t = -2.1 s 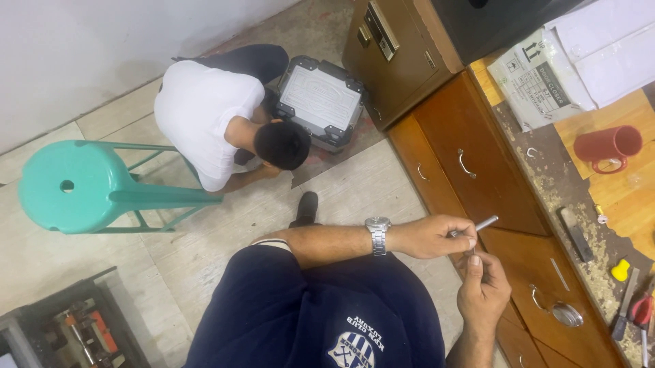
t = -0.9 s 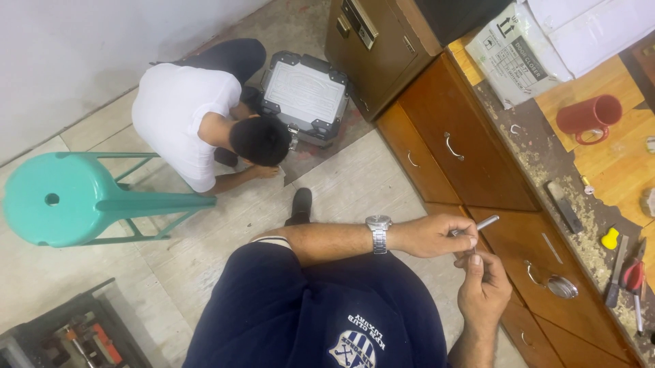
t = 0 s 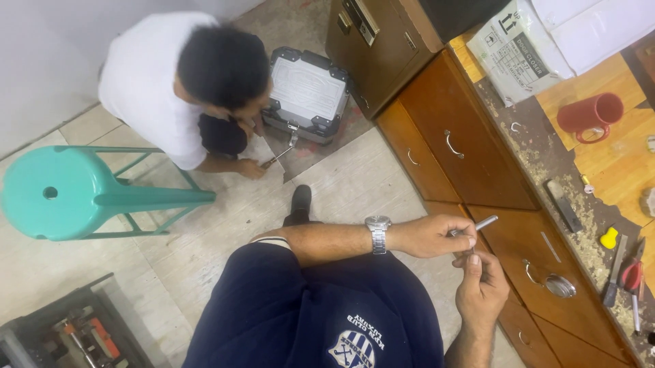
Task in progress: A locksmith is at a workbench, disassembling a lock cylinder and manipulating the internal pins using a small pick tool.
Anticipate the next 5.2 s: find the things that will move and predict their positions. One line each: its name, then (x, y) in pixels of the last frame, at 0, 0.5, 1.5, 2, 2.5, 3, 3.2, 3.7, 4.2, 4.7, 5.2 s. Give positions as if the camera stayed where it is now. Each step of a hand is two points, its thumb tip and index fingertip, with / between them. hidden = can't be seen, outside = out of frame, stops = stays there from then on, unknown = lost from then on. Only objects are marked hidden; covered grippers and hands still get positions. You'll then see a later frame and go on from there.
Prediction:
silver lock cylinder with long shaft: (475, 227) (477, 226) (496, 235) (523, 242) (524, 243) (488, 230) (478, 224) (471, 218) (469, 221) stops
small dark-handled pick tool: (472, 255) (473, 254) (494, 270) (518, 277) (526, 276) (494, 259) (482, 254) (474, 249) (476, 252) stops
left hand: (475, 242)/(467, 253) (476, 240)/(471, 251) (485, 242)/(480, 255) (511, 248)/(505, 262) (514, 248)/(507, 261) (477, 231)/(473, 244) (467, 225)/(462, 235) (460, 221)/(455, 232) (461, 223)/(455, 234) stops
right hand: (475, 256)/(464, 255) (475, 255)/(467, 251) (494, 259)/(481, 258) (521, 268)/(506, 264) (529, 266)/(513, 264) (492, 248)/(479, 246) (480, 244)/(469, 241) (474, 239)/(462, 236) (476, 242)/(463, 240) stops

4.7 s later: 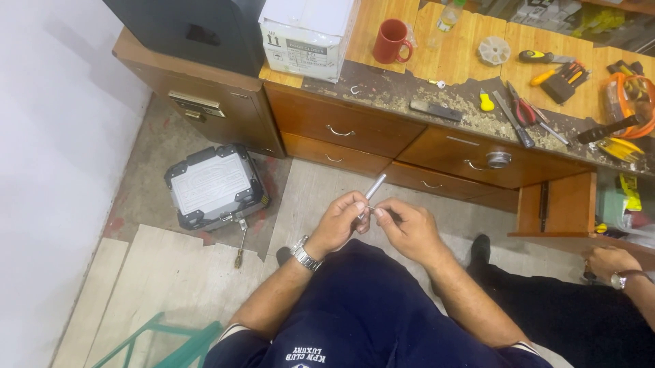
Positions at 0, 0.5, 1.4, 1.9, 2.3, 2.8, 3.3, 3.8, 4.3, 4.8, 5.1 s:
silver lock cylinder with long shaft: (368, 195) (365, 194) (366, 194) (368, 196) (366, 195) (357, 196) (368, 178) (423, 160) (432, 101) (434, 66) (439, 60)
small dark-handled pick tool: (388, 214) (387, 213) (386, 214) (387, 213) (385, 213) (384, 209) (402, 201) (462, 184) (464, 125) (462, 93) (473, 86)
left hand: (365, 203)/(369, 212) (364, 201)/(368, 211) (360, 198)/(367, 209) (363, 202)/(369, 211) (359, 200)/(365, 210) (349, 189)/(365, 199) (360, 179)/(376, 173) (417, 162)/(430, 149) (426, 100)/(437, 91) (433, 67)/(440, 57) (442, 70)/(445, 51)
right hand: (379, 207)/(374, 210) (377, 207)/(372, 208) (378, 206)/(373, 207) (377, 207)/(373, 208) (374, 205)/(370, 207) (377, 205)/(374, 201) (403, 202)/(402, 195) (462, 187)/(459, 179) (461, 129)/(462, 122) (456, 100)/(458, 91) (469, 94)/(470, 83)

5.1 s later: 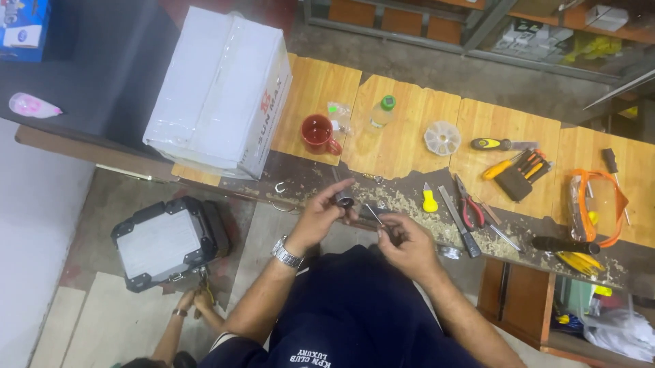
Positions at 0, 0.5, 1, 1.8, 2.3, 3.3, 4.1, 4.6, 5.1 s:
silver lock cylinder with long shaft: (343, 196) (338, 196) (331, 200) (331, 199) (330, 200) (330, 197) (328, 196) (294, 187) (280, 193)
small dark-handled pick tool: (384, 225) (371, 224) (359, 225) (358, 222) (357, 222) (358, 220) (358, 220) (377, 222) (374, 228)
left hand: (344, 212)/(353, 183) (342, 211)/(346, 179) (333, 214)/(338, 184) (334, 214)/(338, 185) (333, 214)/(337, 185) (333, 213)/(336, 183) (329, 211)/(334, 183) (297, 194)/(303, 172) (281, 200)/(289, 183)
right hand: (379, 234)/(380, 221) (367, 231)/(367, 219) (354, 229)/(352, 217) (354, 227)/(352, 217) (354, 226)/(352, 216) (354, 224)/(351, 213) (355, 224)/(352, 213) (375, 230)/(373, 219) (373, 235)/(370, 224)

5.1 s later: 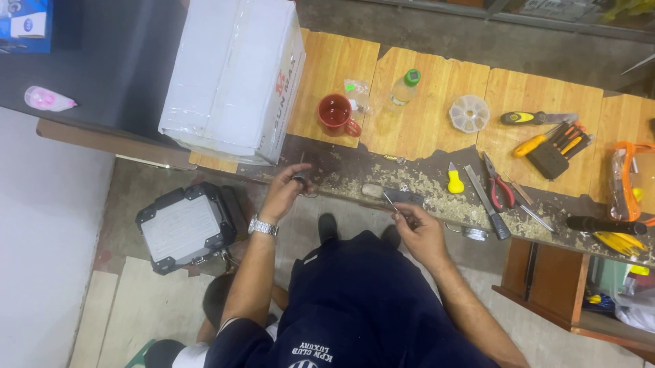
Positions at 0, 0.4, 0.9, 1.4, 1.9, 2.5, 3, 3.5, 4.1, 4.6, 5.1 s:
silver lock cylinder with long shaft: (300, 178) (292, 177) (298, 177) (309, 162) (312, 157) (316, 154) (317, 155) (319, 167) (332, 179) (341, 187) (356, 195)
small dark-handled pick tool: (399, 212) (398, 212) (401, 211) (406, 206) (408, 204) (407, 199) (409, 200) (405, 201) (402, 207) (406, 207) (410, 209)
left hand: (302, 185)/(308, 167) (273, 171)/(297, 167) (271, 165)/(307, 156) (276, 150)/(312, 141) (280, 144)/(314, 137) (289, 141)/(316, 136) (292, 141)/(318, 137) (328, 168)/(327, 152) (343, 181)/(342, 168) (351, 187)/(352, 175) (363, 196)/(366, 181)
right hand: (398, 219)/(395, 208) (398, 220)/(396, 209) (399, 215)/(396, 205) (405, 212)/(404, 201) (408, 208)/(406, 197) (409, 205)/(406, 193) (408, 205)/(405, 194) (407, 207)/(404, 196) (403, 211)/(402, 200) (407, 214)/(404, 203) (413, 215)/(411, 204)

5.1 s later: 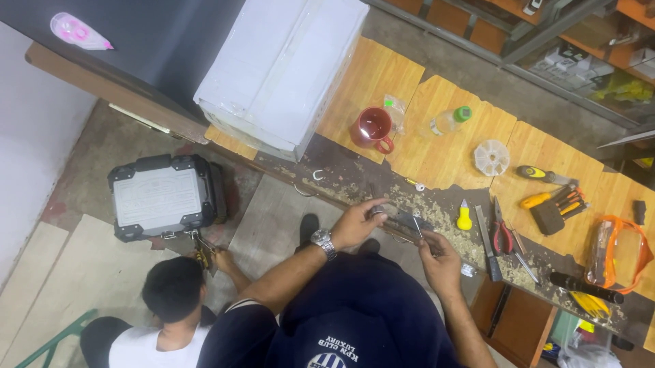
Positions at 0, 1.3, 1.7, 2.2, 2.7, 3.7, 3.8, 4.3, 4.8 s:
silver lock cylinder with long shaft: (377, 212) (331, 236) (334, 240) (334, 239) (336, 233) stops
small dark-handled pick tool: (421, 235) (373, 159) (371, 159) stops
left hand: (385, 215)/(389, 199) (348, 248)/(342, 226) (350, 252)/(344, 230) (351, 251)/(344, 229) (353, 244)/(347, 222) stops
right hand: (423, 241)/(422, 230) (367, 168)/(374, 163) (367, 169)/(373, 165) (368, 171)/(374, 168) (368, 172)/(374, 169) (367, 173)/(373, 170) stops

